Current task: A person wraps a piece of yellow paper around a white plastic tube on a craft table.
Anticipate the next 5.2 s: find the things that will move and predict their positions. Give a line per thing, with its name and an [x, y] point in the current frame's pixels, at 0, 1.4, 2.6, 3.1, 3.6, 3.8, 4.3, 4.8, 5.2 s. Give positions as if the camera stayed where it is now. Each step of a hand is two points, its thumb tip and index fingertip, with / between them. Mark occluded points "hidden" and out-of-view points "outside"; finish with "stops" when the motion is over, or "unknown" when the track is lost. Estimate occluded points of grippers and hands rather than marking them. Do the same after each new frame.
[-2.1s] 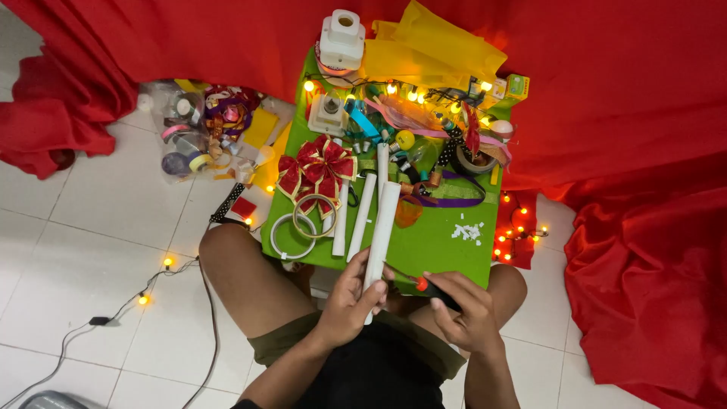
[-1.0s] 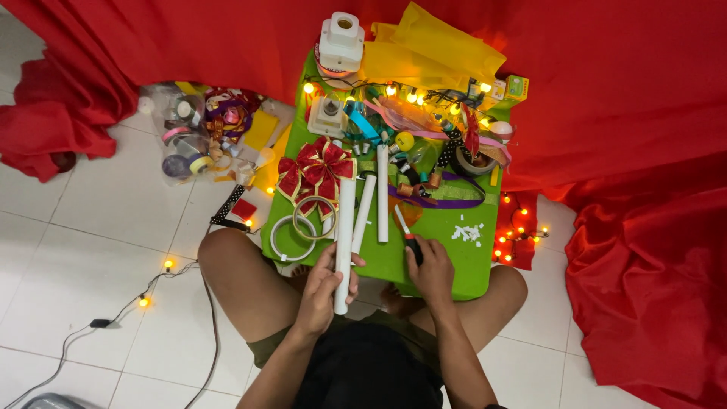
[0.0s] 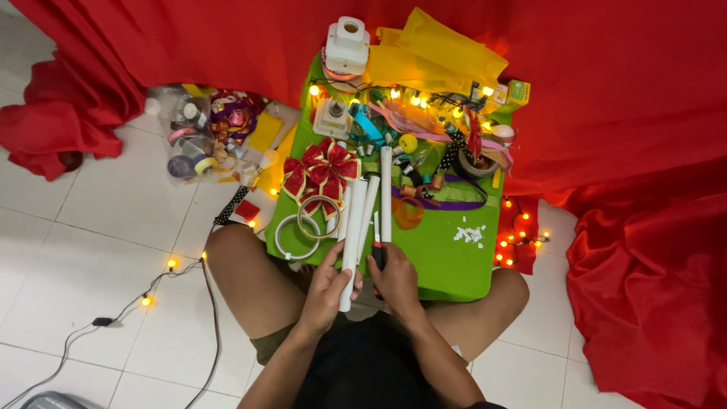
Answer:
white plastic tube: [352, 245] [383, 264] [385, 272] [385, 273] [385, 274] [385, 275] [385, 274] [386, 259] [382, 261]
left hand: [349, 271]/[351, 240] [355, 262]/[363, 249] [379, 275]/[382, 259] [387, 281]/[387, 263] [388, 279]/[392, 262] [388, 279]/[392, 263] [386, 277]/[390, 262] [382, 259]/[385, 248] [373, 251]/[379, 243]
right hand: [368, 258]/[382, 247] [412, 277]/[416, 259] [404, 291]/[402, 247] [405, 290]/[403, 244] [402, 287]/[398, 245] [402, 285]/[397, 246] [404, 288]/[397, 253] [338, 367]/[328, 320] outside/[256, 386]

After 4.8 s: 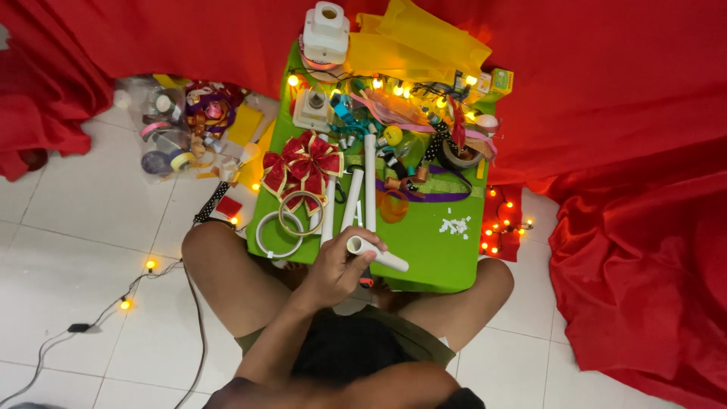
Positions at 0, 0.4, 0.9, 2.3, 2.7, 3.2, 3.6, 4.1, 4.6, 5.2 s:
white plastic tube: [378, 254] [374, 257] [369, 271] [373, 280] [370, 278] [368, 281] [366, 282] [368, 288] [365, 284] [363, 290]
left hand: [374, 254]/[377, 243] [365, 247]/[371, 238] [345, 231]/[357, 232] [359, 250]/[375, 248] [355, 250]/[371, 246] [352, 271]/[370, 264] [349, 270]/[370, 261] [348, 268]/[367, 261] [349, 262]/[368, 256] [344, 258]/[363, 257]
right hand: [331, 365]/[321, 318] [291, 408]/[248, 386] [384, 284]/[373, 261] [390, 278]/[363, 269] [372, 287]/[368, 267] [372, 292]/[376, 312] [377, 291]/[373, 313] [379, 295]/[365, 311] [371, 294]/[369, 312] [373, 297]/[354, 315]

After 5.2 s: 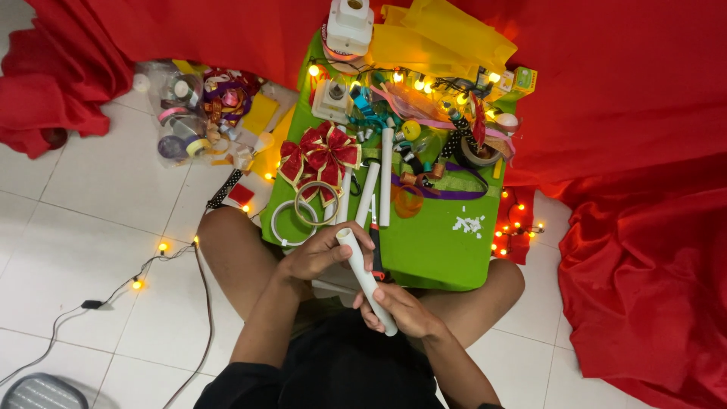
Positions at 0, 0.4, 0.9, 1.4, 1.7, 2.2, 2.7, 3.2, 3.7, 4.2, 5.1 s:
white plastic tube: [367, 282] [370, 287] [370, 288] [373, 285] [371, 279] [372, 281] [376, 286] [368, 278] [366, 281] [364, 274] [365, 255]
left hand: [349, 249]/[368, 248] [352, 242]/[373, 245] [351, 239]/[373, 243] [352, 241]/[374, 244] [346, 240]/[369, 237] [354, 253]/[378, 252] [364, 261]/[386, 260] [347, 253]/[372, 244] [351, 266]/[373, 256] [336, 244]/[365, 222] [375, 267]/[377, 243]
right hand: [377, 289]/[357, 307] [380, 290]/[358, 314] [382, 286]/[367, 320] [383, 276]/[374, 316] [382, 283]/[367, 305] [382, 283]/[375, 313] [388, 276]/[381, 319] [377, 282]/[360, 285] [377, 279]/[369, 300] [386, 302]/[357, 285] [375, 289]/[374, 259]

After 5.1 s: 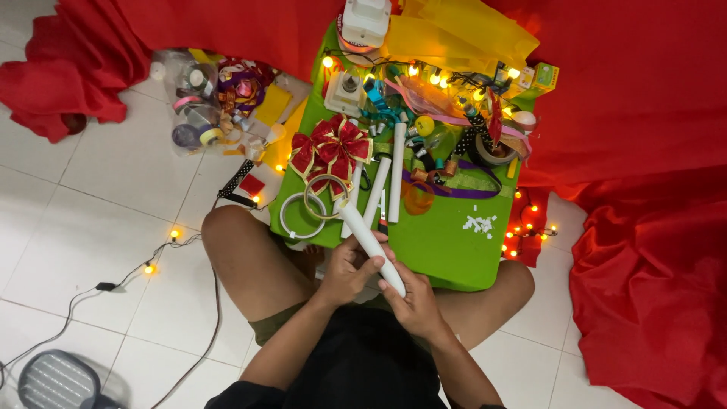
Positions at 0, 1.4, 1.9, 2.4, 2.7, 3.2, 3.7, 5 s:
white plastic tube: [374, 251] [369, 243] [372, 244] [371, 242] [368, 244] [365, 242] [372, 247] [381, 270]
left hand: [383, 263]/[386, 239] [385, 256]/[387, 242] [385, 270]/[389, 229] [384, 265]/[386, 225] [386, 259]/[385, 236] [391, 258]/[384, 239] [364, 242]/[385, 238] [381, 254]/[392, 269]
right hand: [383, 285]/[382, 255] [380, 276]/[383, 256] [378, 276]/[375, 263] [379, 275]/[374, 263] [377, 277]/[379, 257] [378, 278]/[379, 256] [373, 290]/[376, 263] [385, 281]/[365, 289]

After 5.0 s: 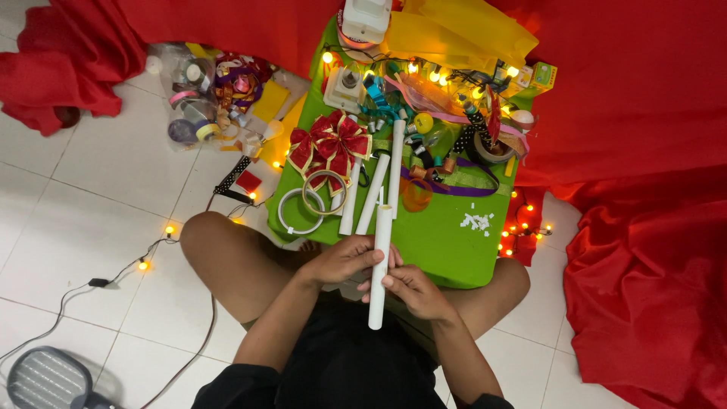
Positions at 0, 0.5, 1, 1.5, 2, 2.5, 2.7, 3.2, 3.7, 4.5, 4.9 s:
white plastic tube: [381, 267] [379, 267] [375, 279] [382, 253] [383, 245] [378, 241] [379, 241] [384, 240] [401, 235] [474, 255] [487, 266]
left hand: [381, 251]/[391, 266] [380, 248]/[390, 267] [382, 252]/[389, 277] [376, 235]/[388, 205] [392, 269]/[387, 225] [390, 251]/[385, 228] [389, 244]/[383, 227] [385, 242]/[390, 218] [389, 251]/[385, 220] [432, 250]/[434, 250] [446, 225]/[450, 213]
right hand: [385, 277]/[365, 286] [373, 280]/[362, 280] [381, 278]/[360, 298] [383, 285]/[376, 255] [387, 283]/[382, 250] [377, 283]/[379, 249] [375, 284]/[378, 250] [382, 284]/[381, 253] [395, 277]/[399, 245] [469, 277]/[463, 253] [480, 290]/[477, 261]

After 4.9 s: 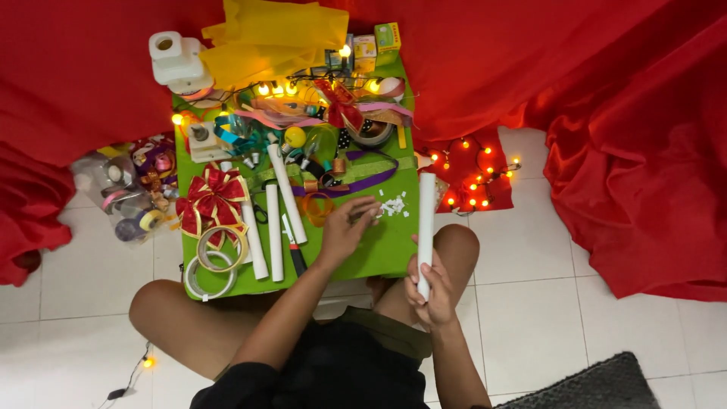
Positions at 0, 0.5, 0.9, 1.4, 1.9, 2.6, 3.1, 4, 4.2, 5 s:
white plastic tube: [425, 237] [446, 242] [439, 242] [424, 239] [380, 221] [345, 226] [336, 230] [330, 221] [330, 215] [318, 235]
left hand: [372, 213]/[373, 198] [393, 209]/[395, 190] [394, 203]/[412, 189] [368, 200]/[375, 185] [318, 232]/[322, 220] [323, 225]/[316, 210] [304, 227]/[304, 214] [307, 219]/[303, 202] [307, 211]/[304, 195] [288, 232]/[292, 213]
right hand: [424, 265]/[416, 235] [441, 268]/[437, 239] [435, 266]/[430, 241] [422, 263]/[424, 240] [383, 252]/[395, 232] [369, 248]/[374, 234] [355, 255]/[360, 238] [350, 247]/[353, 227] [348, 241]/[351, 221] [375, 249]/[363, 242]

